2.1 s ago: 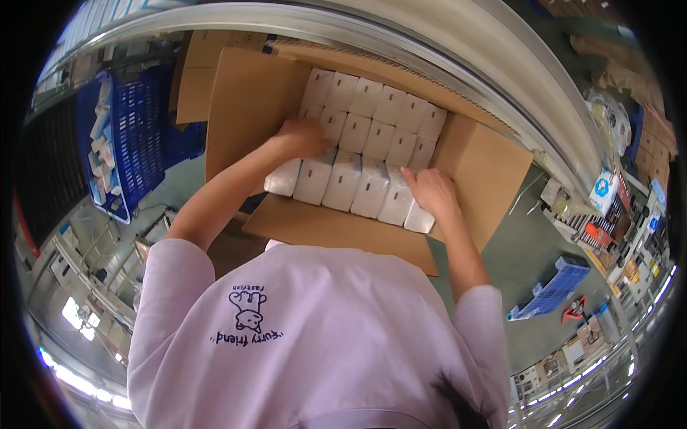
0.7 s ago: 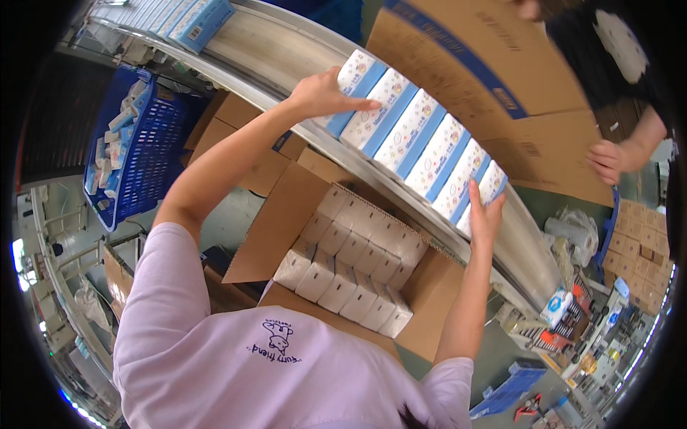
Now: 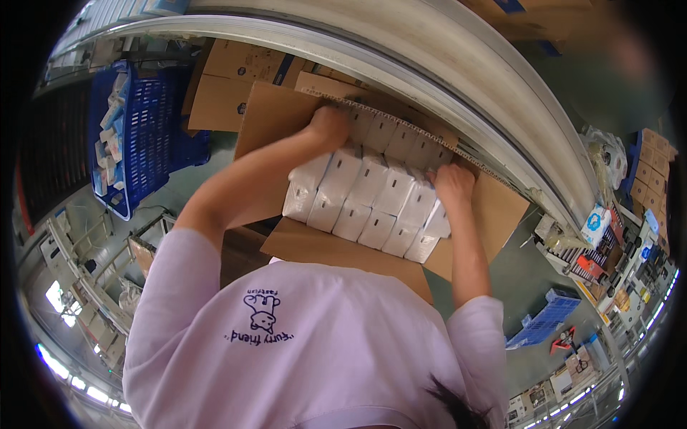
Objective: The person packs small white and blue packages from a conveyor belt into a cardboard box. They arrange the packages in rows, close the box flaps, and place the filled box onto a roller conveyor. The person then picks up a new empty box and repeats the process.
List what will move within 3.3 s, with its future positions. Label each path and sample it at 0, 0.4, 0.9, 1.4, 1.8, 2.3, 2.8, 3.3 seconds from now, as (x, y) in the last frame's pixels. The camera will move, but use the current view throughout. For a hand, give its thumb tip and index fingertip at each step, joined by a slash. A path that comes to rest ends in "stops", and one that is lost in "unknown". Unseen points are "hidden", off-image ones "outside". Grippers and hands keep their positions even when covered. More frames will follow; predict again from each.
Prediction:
row of white and blue packages: outside outside outside outside (425, 10) (434, 182) (416, 172) (430, 148)
left hand: (345, 139)/(332, 132) (371, 140)/(354, 134) (125, 25)/(117, 24) outside (371, 7)/outside (336, 160)/(306, 84) (365, 187)/(384, 116) (390, 131)/(368, 104)
right hand: (428, 171)/(443, 175) (427, 181)/(444, 158) (446, 45)/(447, 42) (446, 51)/(446, 47) (488, 72)/(517, 76) (484, 249)/(544, 240) (414, 222)/(441, 166) (433, 151)/(457, 150)

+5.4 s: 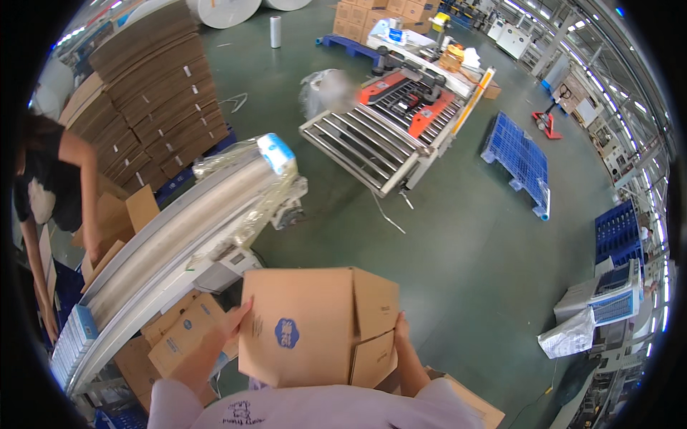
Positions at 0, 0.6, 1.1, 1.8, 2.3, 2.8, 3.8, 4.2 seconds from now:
brown cardboard box: (319, 327) (394, 222) (383, 130) (394, 95) (400, 90) (406, 88) hidden hidden
left hand: (248, 299)/(257, 305) (344, 180)/(336, 201) (334, 142)/(345, 152) (379, 99)/(360, 98) (365, 180)/(364, 186) (373, 216)/(368, 219) outside outside
right hand: (401, 309)/(386, 315) (460, 220)/(449, 230) (404, 95)/(407, 107) (389, 90)/(393, 82) (394, 94)/(395, 81) (389, 202)/(381, 200) (272, 281)/(272, 280) (211, 343)/(210, 337)

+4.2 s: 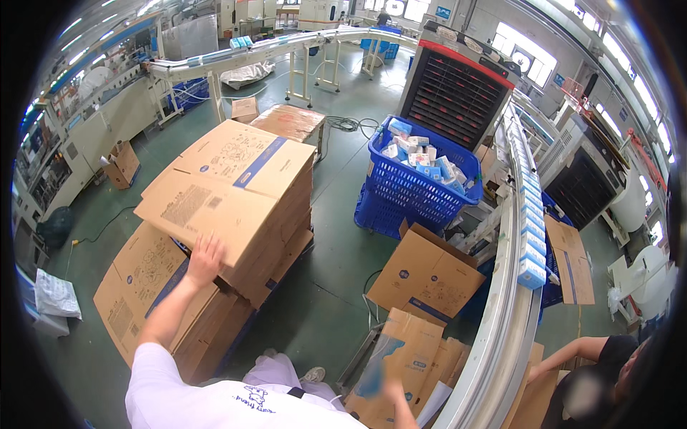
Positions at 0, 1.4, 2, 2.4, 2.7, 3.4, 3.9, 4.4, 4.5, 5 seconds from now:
brown cardboard box: (228, 184) (418, 388) (436, 384) (438, 396) (436, 388) (432, 371) (426, 368) (421, 378) (424, 374) (401, 369)
left hand: (218, 256)/(220, 243) (444, 338)/(443, 353) (473, 353)/(475, 368) (485, 402)/(492, 419) (432, 376)/(459, 390) (458, 293)/(447, 308) (458, 301)/(458, 309) (416, 323)/(427, 324) (414, 321)/(433, 319) (399, 311)/(425, 310)
right hand: (378, 382)/(380, 383) (454, 414)/outside (409, 391)/(422, 393) (431, 399)/(446, 409) (439, 421)/outside (450, 316)/(468, 329) outside (403, 428)/outside (409, 423)/outside outside

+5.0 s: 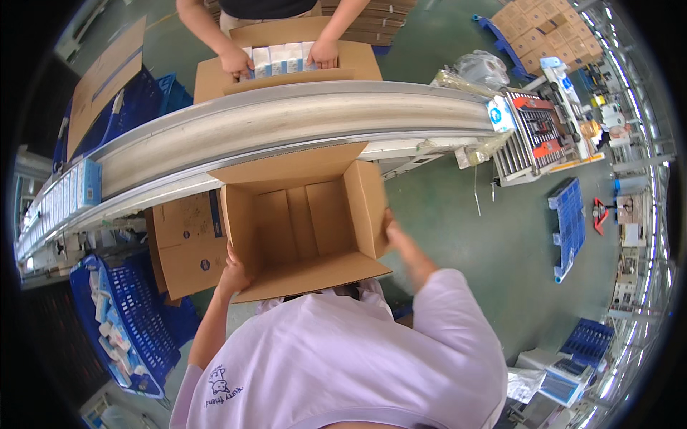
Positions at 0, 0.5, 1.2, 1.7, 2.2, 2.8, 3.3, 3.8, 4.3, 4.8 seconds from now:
brown cardboard box: (301, 225) (293, 219) (295, 207) (277, 209) (294, 221) (296, 217) (289, 207) (280, 210) (295, 220) (295, 206)
left hand: (250, 273)/(229, 246) (244, 267)/(249, 252) (258, 237)/(257, 217) (243, 246)/(238, 222) (251, 276)/(232, 247) (250, 273)/(236, 252) (242, 254)/(227, 235) (238, 258)/(224, 237) (248, 276)/(235, 255) (252, 266)/(244, 240)
right hand: (384, 209)/(382, 207) (347, 219)/(356, 199) (347, 213)/(352, 195) (345, 214)/(347, 199) (364, 216)/(367, 201) (361, 219)/(364, 215) (350, 213)/(353, 198) (346, 215)/(349, 210) (362, 217)/(364, 203) (365, 205)/(365, 192)

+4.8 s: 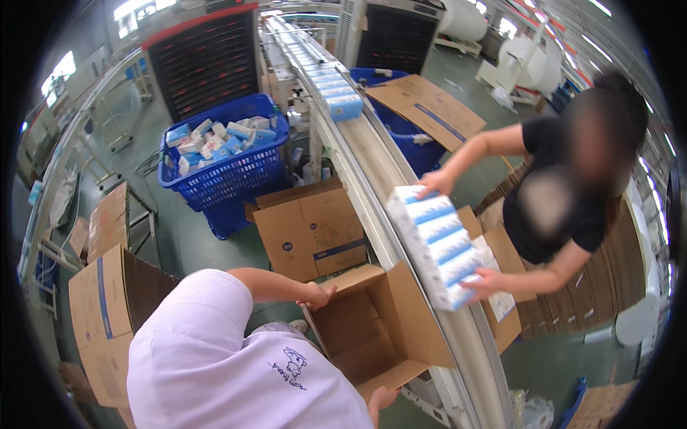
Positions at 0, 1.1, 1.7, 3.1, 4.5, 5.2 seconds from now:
brown cardboard box: (370, 330) (375, 317) (365, 329) (354, 335) (346, 332) (346, 332)
row of white and blue packages: hidden (328, 114) (328, 114) (328, 114) (457, 245) (325, 345)
left hand: (305, 302)/(326, 291) (317, 301)/(327, 286) (307, 303)/(322, 289) (310, 304)/(314, 288) (415, 242)/(412, 212) (311, 338)/(315, 320)
right hand: (387, 387)/(398, 383) (386, 357)/(397, 351) (386, 380)/(399, 374) (427, 332)/(437, 322) (467, 336)/(491, 346) (332, 369)/(343, 373)

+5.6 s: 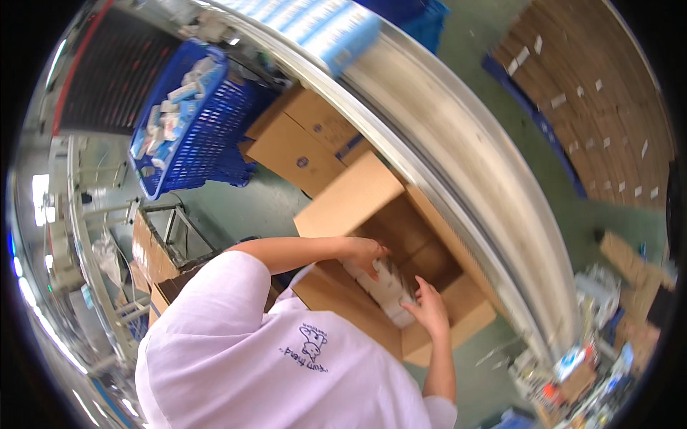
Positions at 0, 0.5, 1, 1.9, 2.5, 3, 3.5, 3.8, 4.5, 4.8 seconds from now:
row of white and blue packages: (303, 18) (322, 30) (461, 148) (396, 271) (398, 263) (404, 260) stops
row of white and blue packages: hidden outside outside outside outside (309, 25) (416, 104) (489, 170) (417, 253) (410, 247)
left hand: (369, 276)/(382, 257) (274, 8)/outside (421, 105)/(397, 71) (384, 258)/(383, 214) (376, 262)/(399, 240) (250, 14)/(249, 10) (376, 49)/(355, 28) (459, 134)/(440, 102) (376, 249)/(413, 210) (408, 245)/(424, 221)
right hand: (403, 308)/(417, 280) (492, 209)/(502, 195) (514, 199)/(530, 202) (412, 291)/(442, 294) (413, 290)/(436, 264) (492, 203)/(495, 204) (502, 194)/(520, 184) (525, 219)/(543, 227) (431, 287)/(472, 272) (426, 263)/(445, 252)

